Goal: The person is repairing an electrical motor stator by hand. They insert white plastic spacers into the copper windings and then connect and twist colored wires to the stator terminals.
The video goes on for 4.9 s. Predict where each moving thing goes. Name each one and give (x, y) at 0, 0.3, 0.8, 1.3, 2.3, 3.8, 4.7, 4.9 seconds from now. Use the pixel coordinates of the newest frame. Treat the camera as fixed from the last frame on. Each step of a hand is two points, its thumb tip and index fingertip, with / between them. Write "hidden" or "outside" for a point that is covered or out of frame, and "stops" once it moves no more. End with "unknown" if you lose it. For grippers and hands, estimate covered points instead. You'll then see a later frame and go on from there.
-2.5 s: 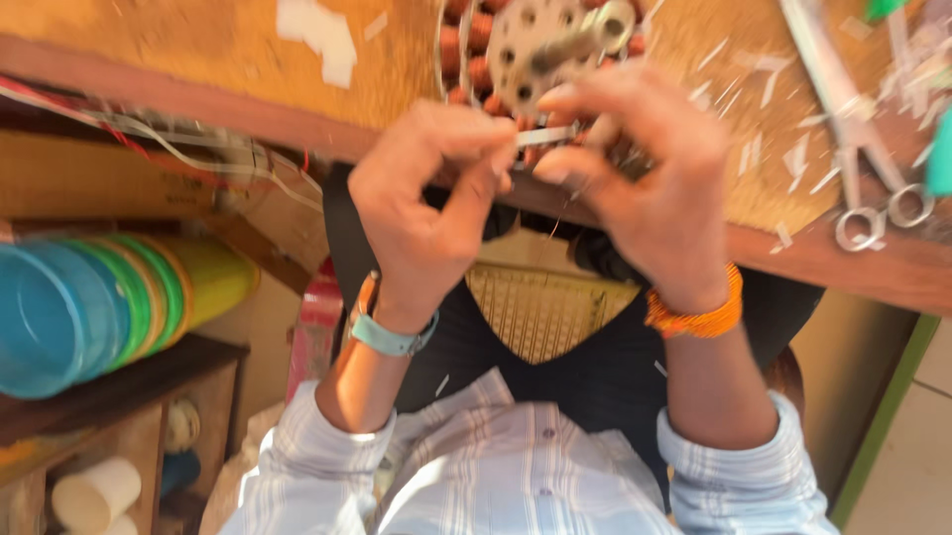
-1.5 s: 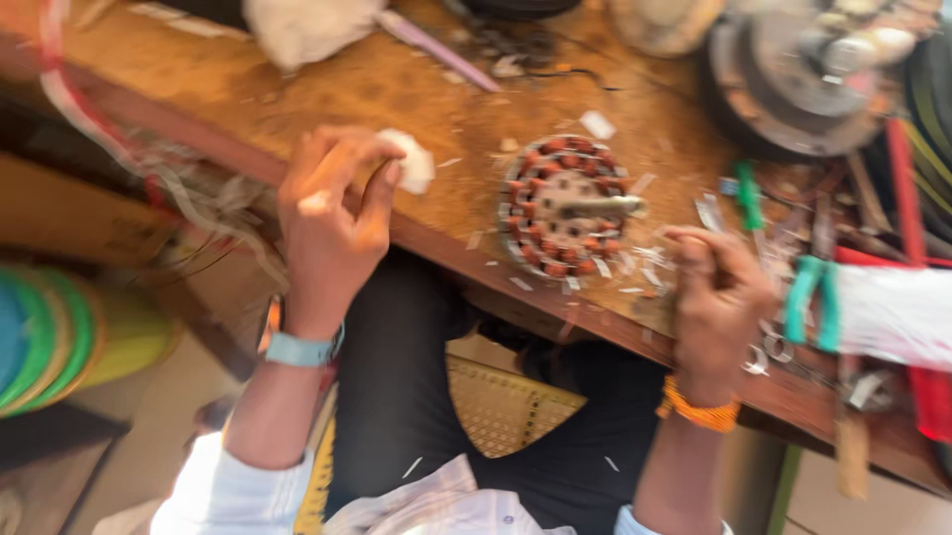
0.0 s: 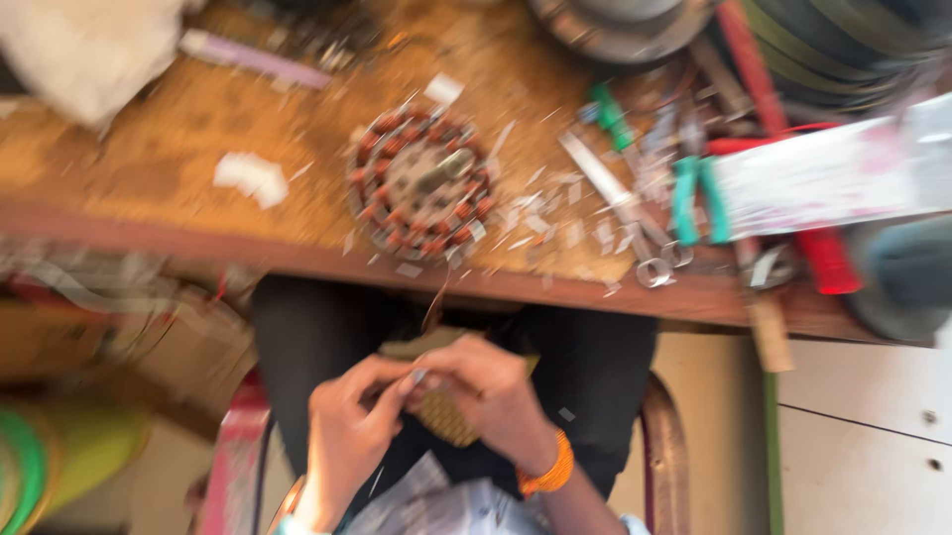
round motor stator with copper windings: (421, 183) (421, 183) (421, 183) (421, 183) (414, 181) (404, 173) (398, 173) (392, 173)
small white plastic spacer: (418, 376) (411, 371) (416, 372) (425, 362) (538, 282) (509, 254) hidden hidden
left hand: (407, 382)/(417, 377) (404, 375)/(411, 362) (405, 374)/(406, 369) (411, 371)/(416, 359) (435, 260)/(432, 239) (449, 237)/(444, 228) (425, 230)/(416, 218) (422, 237)/(405, 214)
right hand: (436, 380)/(427, 368) (431, 369)/(431, 367) (423, 379)/(419, 361) (435, 366)/(436, 358) (551, 291)/(552, 284) (516, 259)/(521, 249) (470, 235)/(469, 228) (466, 225)/(465, 216)

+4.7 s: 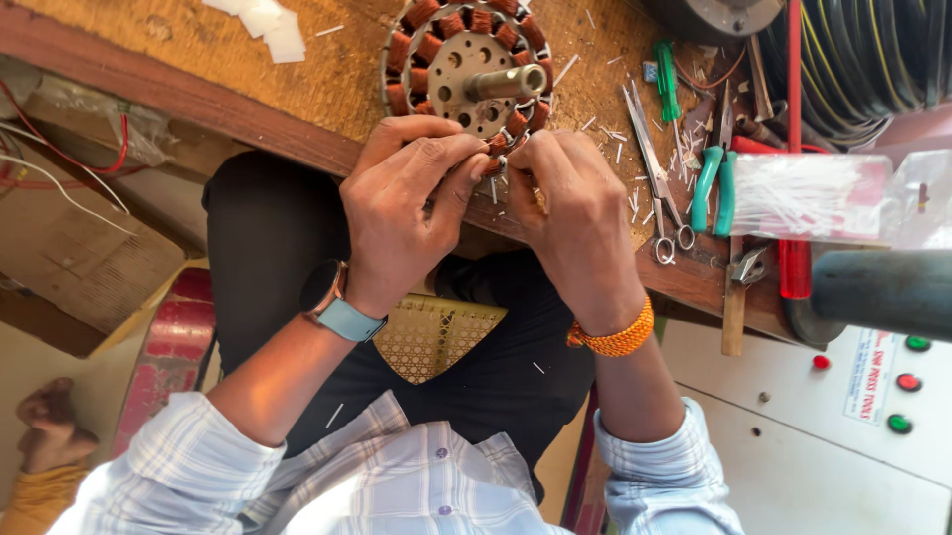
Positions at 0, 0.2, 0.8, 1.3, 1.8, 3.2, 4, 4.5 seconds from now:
thin copper lead wire: hidden hidden hidden hidden (470, 157) (505, 248) (367, 228) hidden
left hand: (480, 154)/(476, 138) (482, 163)/(470, 130) (464, 175)/(458, 113) (446, 196)/(445, 113) (432, 195)/(429, 113) (490, 189)/(503, 151) (404, 184)/(419, 175) (432, 207)/(435, 168)
right hand: (515, 172)/(524, 165) (518, 161)/(526, 150) (525, 151)/(530, 140) (517, 155)/(545, 145) (509, 164)/(518, 152) (571, 160)/(573, 149) (530, 156)/(538, 137) (492, 132)/(502, 115)

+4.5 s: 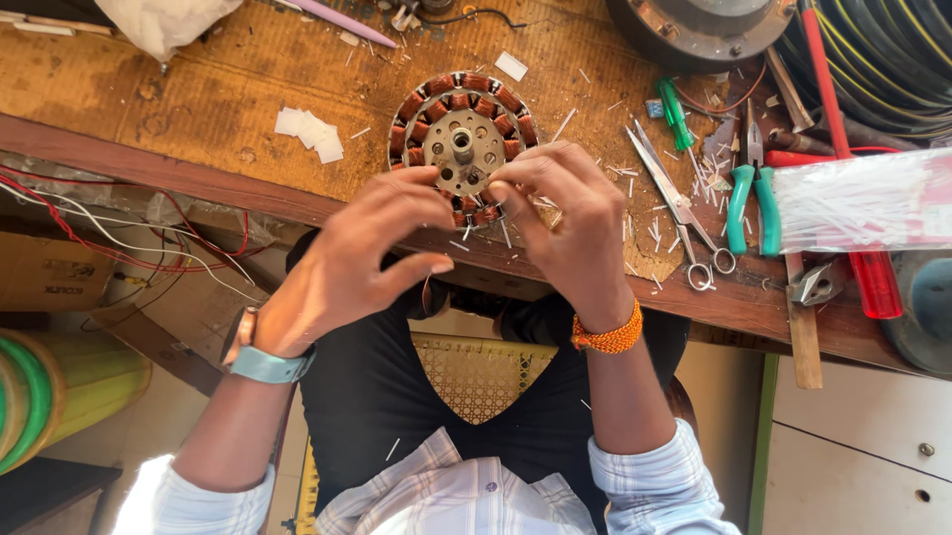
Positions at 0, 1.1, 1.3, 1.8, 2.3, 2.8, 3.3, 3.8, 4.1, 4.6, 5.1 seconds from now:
left hand: (442, 257)/(439, 224) (518, 200)/(519, 181) (515, 202)/(516, 183) (517, 190)/(514, 179) (526, 191)/(526, 171) stops
right hand: (492, 186)/(498, 170) (540, 171)/(543, 187) (541, 174)/(544, 193) (543, 176)/(542, 189) (546, 172)/(545, 186) (550, 172)/(546, 187) (552, 173)/(546, 188) (551, 174)/(545, 187) (556, 170)/(548, 183) (558, 170)/(551, 184) (593, 159)/(559, 169)

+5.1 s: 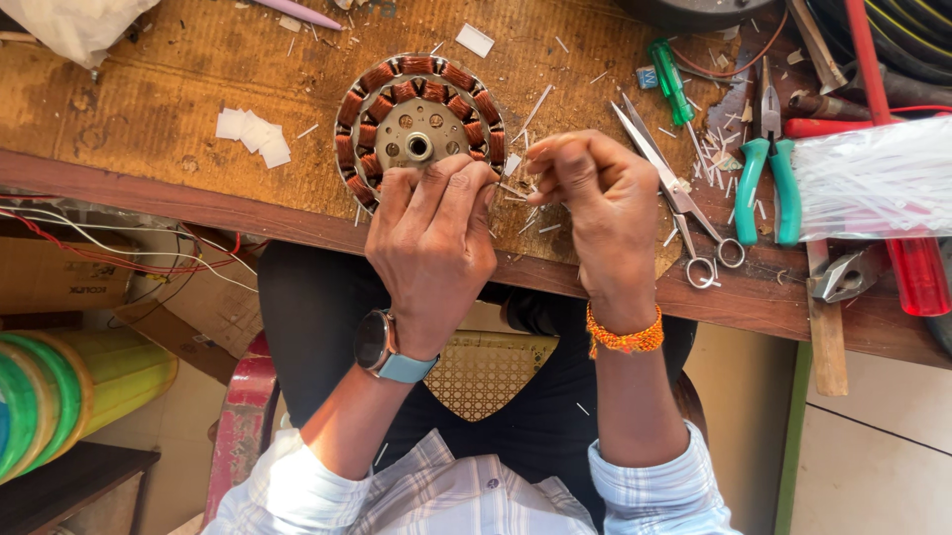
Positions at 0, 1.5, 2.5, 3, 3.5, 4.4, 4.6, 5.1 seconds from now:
thin copper lead wire: (512, 190) (496, 193) stops
left hand: (488, 184)/(484, 167) (473, 182)/(461, 177) (470, 201)/(464, 176) stops
right hand: (564, 141)/(531, 154) (524, 217)/(503, 205) (508, 190)/(514, 198) (512, 185)/(503, 169) (508, 197)/(512, 225) (520, 164)/(513, 202) (519, 164)/(532, 145) (501, 186)/(508, 195)

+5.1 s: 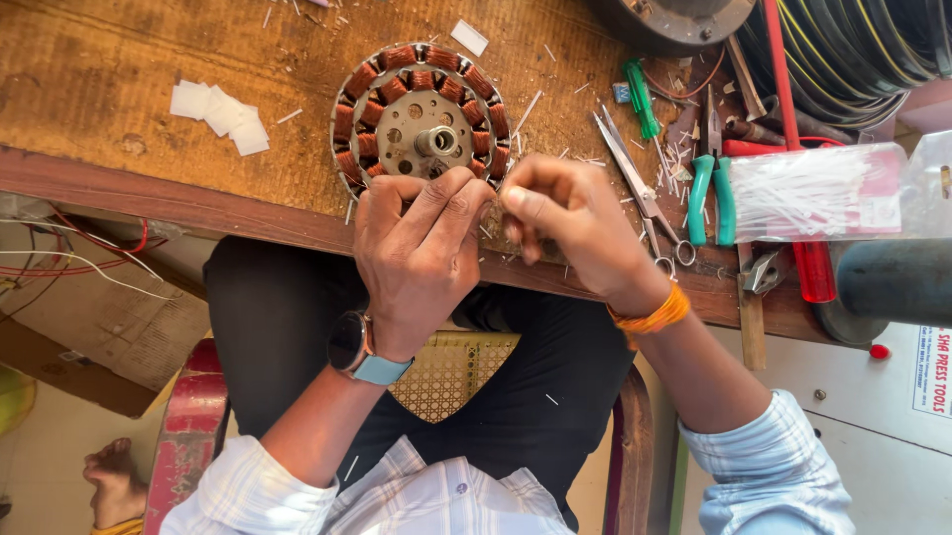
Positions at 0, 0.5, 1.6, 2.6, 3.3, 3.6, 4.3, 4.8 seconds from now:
right hand: (510, 189)/(509, 197) (514, 204)/(501, 190) (507, 210)/(505, 189) (501, 220)/(503, 199) (519, 201)/(507, 183) (507, 198)/(500, 213) (498, 206)/(504, 186) (527, 176)/(537, 147)

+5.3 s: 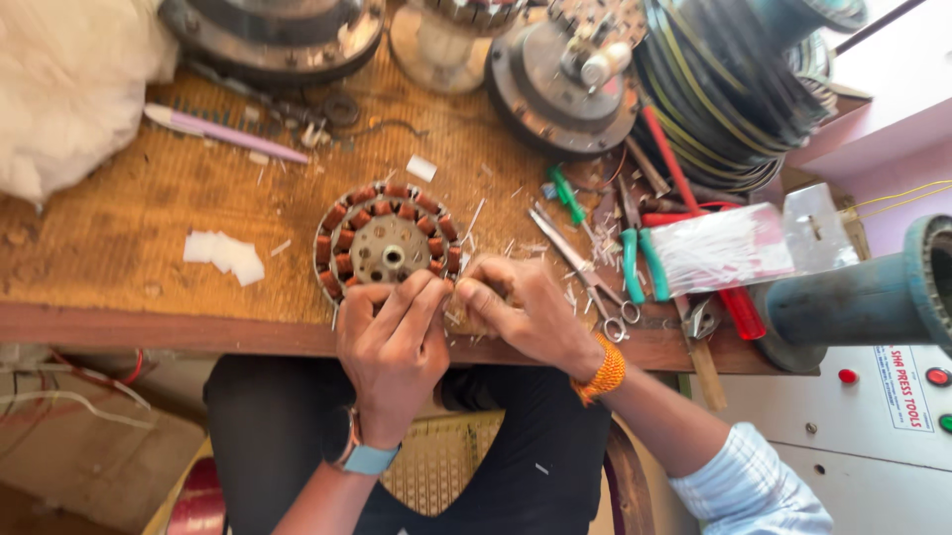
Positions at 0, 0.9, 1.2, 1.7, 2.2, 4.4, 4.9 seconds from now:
round motor stator with copper windings: (387, 250) (385, 245) (381, 246) (382, 247) (381, 245) (391, 216) (391, 216)
right hand: (463, 283)/(469, 294) (458, 291)/(467, 279) (474, 263)/(464, 268) (456, 295)/(460, 278) (477, 266)/(471, 274) unknown

